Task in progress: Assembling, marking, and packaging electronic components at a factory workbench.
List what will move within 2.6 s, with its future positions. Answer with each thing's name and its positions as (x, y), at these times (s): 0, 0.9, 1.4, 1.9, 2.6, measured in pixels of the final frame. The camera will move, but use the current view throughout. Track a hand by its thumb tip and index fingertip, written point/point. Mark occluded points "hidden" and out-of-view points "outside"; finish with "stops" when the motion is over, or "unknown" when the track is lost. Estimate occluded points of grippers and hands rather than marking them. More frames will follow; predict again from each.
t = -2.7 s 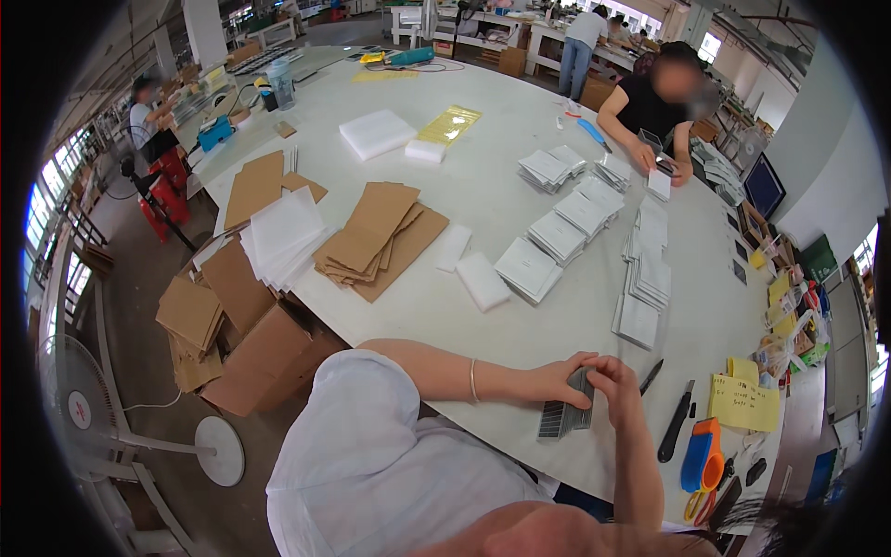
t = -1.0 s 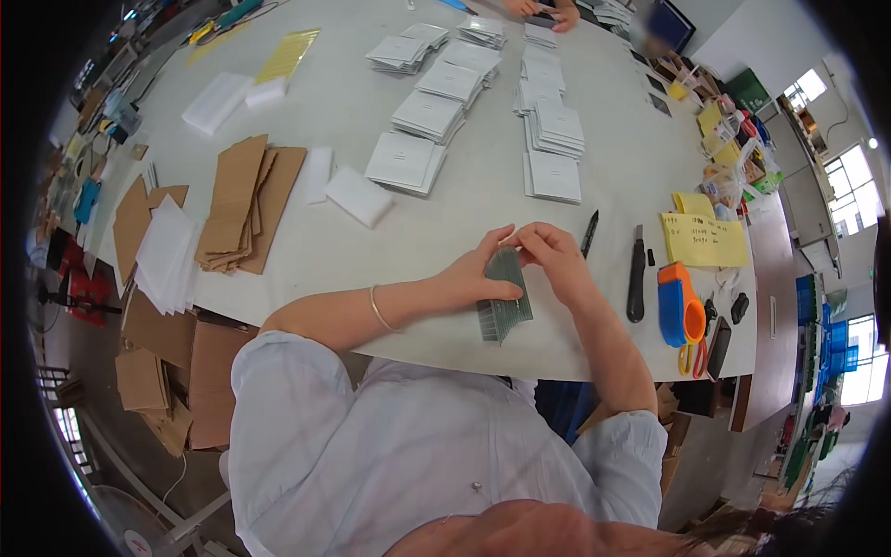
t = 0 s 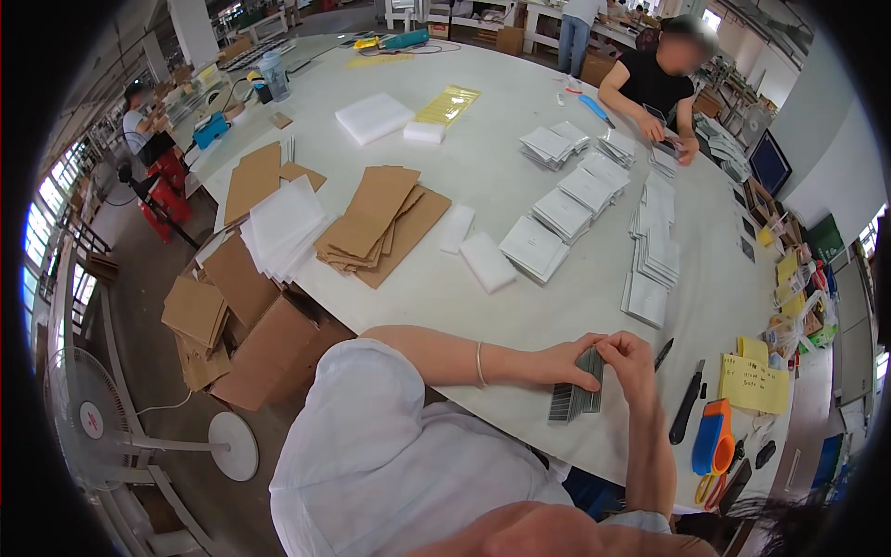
right hand: (600, 343)/(599, 347) (594, 349)/(597, 351) (604, 351)/(602, 351) (603, 339)/(604, 348) (623, 333)/(615, 341)

